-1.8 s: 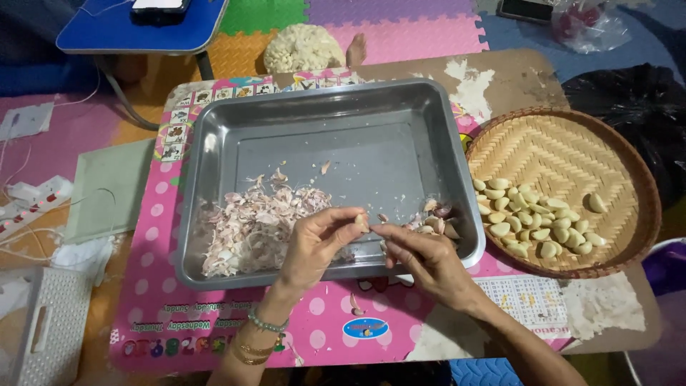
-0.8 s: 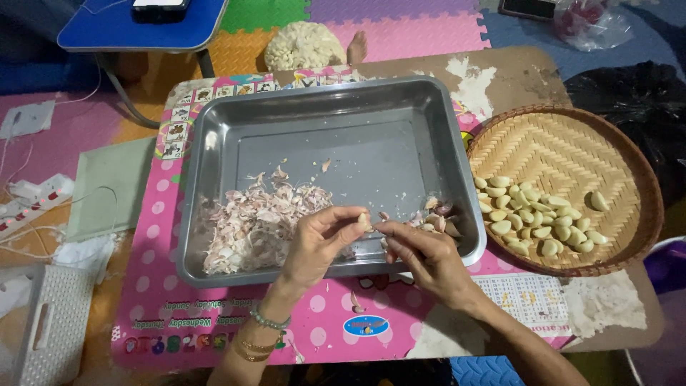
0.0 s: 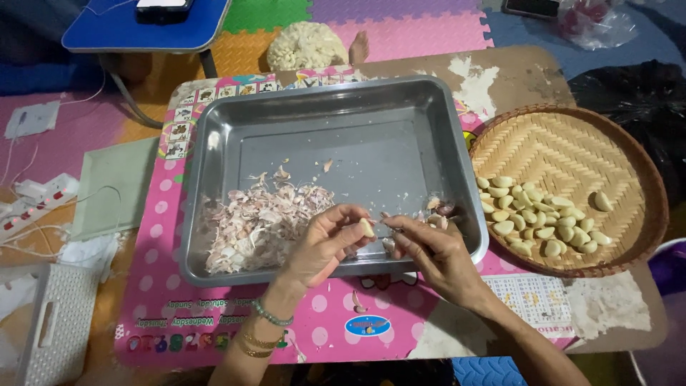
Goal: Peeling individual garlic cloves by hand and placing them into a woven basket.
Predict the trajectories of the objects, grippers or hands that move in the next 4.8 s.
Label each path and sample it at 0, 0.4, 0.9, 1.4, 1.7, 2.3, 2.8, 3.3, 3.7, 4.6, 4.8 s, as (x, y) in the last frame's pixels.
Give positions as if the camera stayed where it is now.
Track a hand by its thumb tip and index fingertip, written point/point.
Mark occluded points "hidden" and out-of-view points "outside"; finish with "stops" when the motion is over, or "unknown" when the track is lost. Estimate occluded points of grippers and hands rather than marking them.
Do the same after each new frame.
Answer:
pale garlic clove: (367, 227) (364, 222) (374, 220) (369, 209) (367, 204) (382, 230) (373, 221) stops
small black-handled knife: (399, 235) (407, 227) (409, 223) (413, 215) (414, 216) (417, 231) (405, 233) stops
left hand: (363, 225)/(368, 213) (361, 220)/(366, 207) (362, 220)/(359, 213) (357, 211)/(365, 185) (369, 207)/(371, 203) (383, 239)/(391, 221) (373, 227)/(378, 214) stops
right hand: (400, 239)/(384, 222) (409, 235)/(395, 212) (404, 223)/(397, 211) (410, 218)/(416, 199) (409, 219)/(402, 204) (391, 242)/(393, 222) (402, 244)/(389, 217) (401, 247)/(386, 225) stops

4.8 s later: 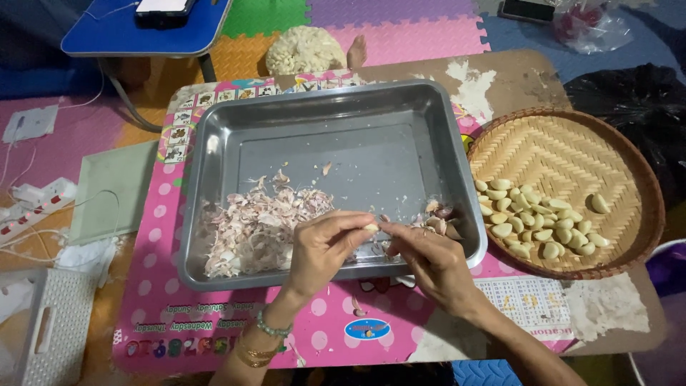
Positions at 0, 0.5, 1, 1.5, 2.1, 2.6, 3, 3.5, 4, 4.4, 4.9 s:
small black-handled knife: (399, 239) (399, 236) (408, 219) (404, 231) (396, 235) (396, 235) (395, 235) (395, 234) (402, 230) (396, 233) (407, 219)
left hand: (370, 232)/(373, 221) (368, 233)/(371, 217) (368, 228)/(370, 212) (363, 219)/(368, 206) (370, 225)/(371, 213) (369, 225)/(369, 212) (369, 225)/(369, 213) (369, 227)/(367, 216) (365, 225)/(369, 214) (363, 222)/(364, 211) (368, 230)/(371, 214)
right hand: (399, 246)/(385, 226) (401, 242)/(387, 223) (414, 226)/(400, 203) (398, 235)/(392, 220) (394, 242)/(383, 221) (393, 242)/(382, 218) (392, 243)/(381, 219) (394, 239)/(380, 220) (400, 235)/(387, 216) (397, 241)/(384, 221) (412, 227)/(400, 206)

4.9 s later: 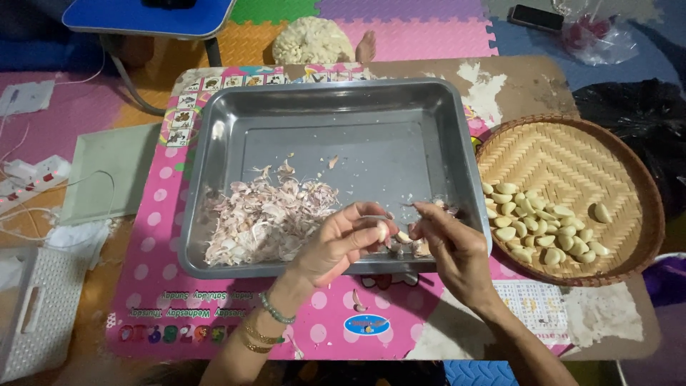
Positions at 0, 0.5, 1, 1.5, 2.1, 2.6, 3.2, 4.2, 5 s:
pale garlic clove: (383, 229) (374, 215) (381, 223) (378, 218) (380, 216) (381, 218) (387, 227) (382, 220) (380, 214)
small black-handled knife: (420, 219) (401, 234) (402, 233) (411, 228) (401, 233) (400, 232) (407, 226) (421, 213) (401, 233)
left hand: (379, 227)/(382, 211) (368, 213)/(370, 202) (373, 218)/(378, 209) (370, 215)/(376, 205) (370, 215)/(376, 205) (372, 216)/(377, 207) (378, 226)/(383, 213) (382, 225)/(387, 206) (374, 215)/(381, 196)
right hand: (425, 227)/(414, 205) (401, 240)/(399, 208) (400, 240)/(387, 218) (408, 233)/(399, 218) (400, 239)/(387, 216) (401, 237)/(387, 217) (413, 232)/(399, 213) (424, 224)/(413, 199) (400, 243)/(389, 219)

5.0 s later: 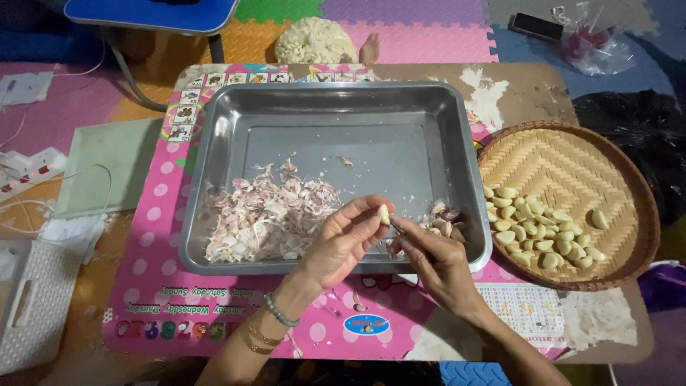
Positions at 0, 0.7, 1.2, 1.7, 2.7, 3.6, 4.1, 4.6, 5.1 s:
small black-handled knife: (404, 234) (405, 234) (405, 234) (404, 235) (409, 232) (408, 233) (408, 234) (408, 232) (418, 227)
left hand: (378, 215)/(385, 197) (379, 216)/(384, 200) (378, 216)/(385, 201) (379, 217)/(384, 202) (390, 226)/(394, 202) (393, 233)/(388, 204) (393, 234)/(386, 206) (398, 238)/(393, 211) (388, 230)/(389, 210)
right hand: (403, 244)/(392, 220) (404, 238)/(393, 220) (401, 242)/(392, 219) (401, 239)/(391, 219) (411, 238)/(398, 219) (405, 239)/(395, 216) (404, 241)/(393, 220) (409, 238)/(396, 218) (419, 233)/(407, 211)

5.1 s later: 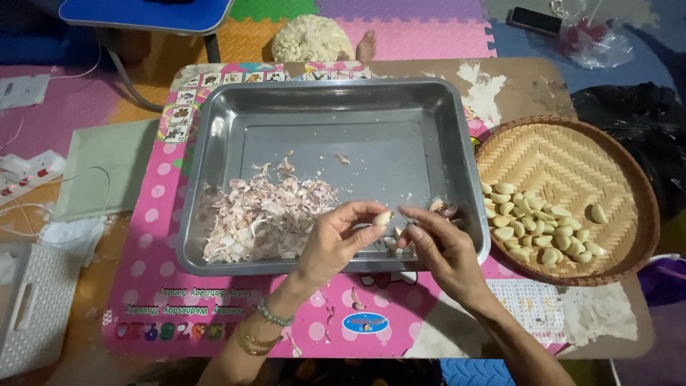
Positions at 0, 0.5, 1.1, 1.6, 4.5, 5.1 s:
pale garlic clove: (382, 219) (380, 223) (379, 223) (379, 223) hidden (297, 212)
small black-handled knife: (415, 225) (405, 233) (403, 235) (402, 234) (471, 232) (450, 215)
right hand: (416, 231)/(403, 209) (404, 242)/(393, 219) (400, 243)/(389, 220) (402, 237)/(389, 225) (420, 215)/(418, 213) (428, 197)/(419, 182)

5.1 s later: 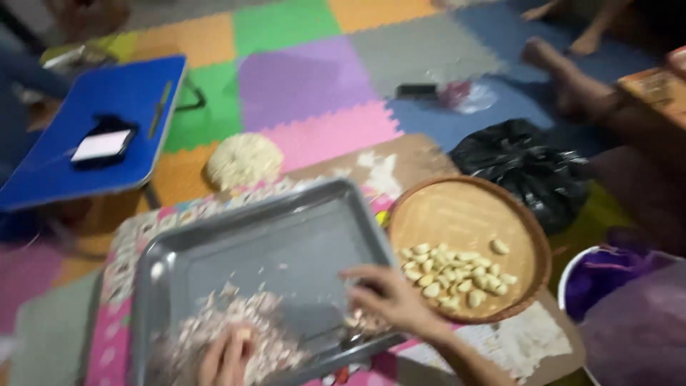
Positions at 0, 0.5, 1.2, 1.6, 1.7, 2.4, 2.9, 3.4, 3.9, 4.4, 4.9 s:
pale garlic clove: (244, 336) (259, 300) (265, 285) (269, 283) (272, 285) (298, 290) (294, 293) (291, 292) (272, 282) stops
small black-handled knife: (379, 304) (336, 309) (311, 297) (316, 292) (318, 291) (328, 283) (331, 303) (329, 303) (317, 297) (304, 290) (304, 288)
left hand: (227, 341)/(237, 333) (251, 301)/(264, 290) (259, 288)/(266, 279) (260, 288)/(267, 274) (265, 292)/(270, 275) (296, 303)/(286, 283) (293, 301)/(286, 285) (294, 302)/(285, 284) (273, 294)/(269, 276) stops
right hand: (352, 298)/(343, 282) (317, 294)/(316, 292) (299, 300)/(280, 280) (303, 281)/(288, 257) (303, 281)/(286, 262) (306, 297)/(305, 281) (310, 288)/(306, 291) (305, 294)/(302, 289) (309, 290)/(289, 274) (299, 300)/(291, 273) (305, 299)/(291, 278)

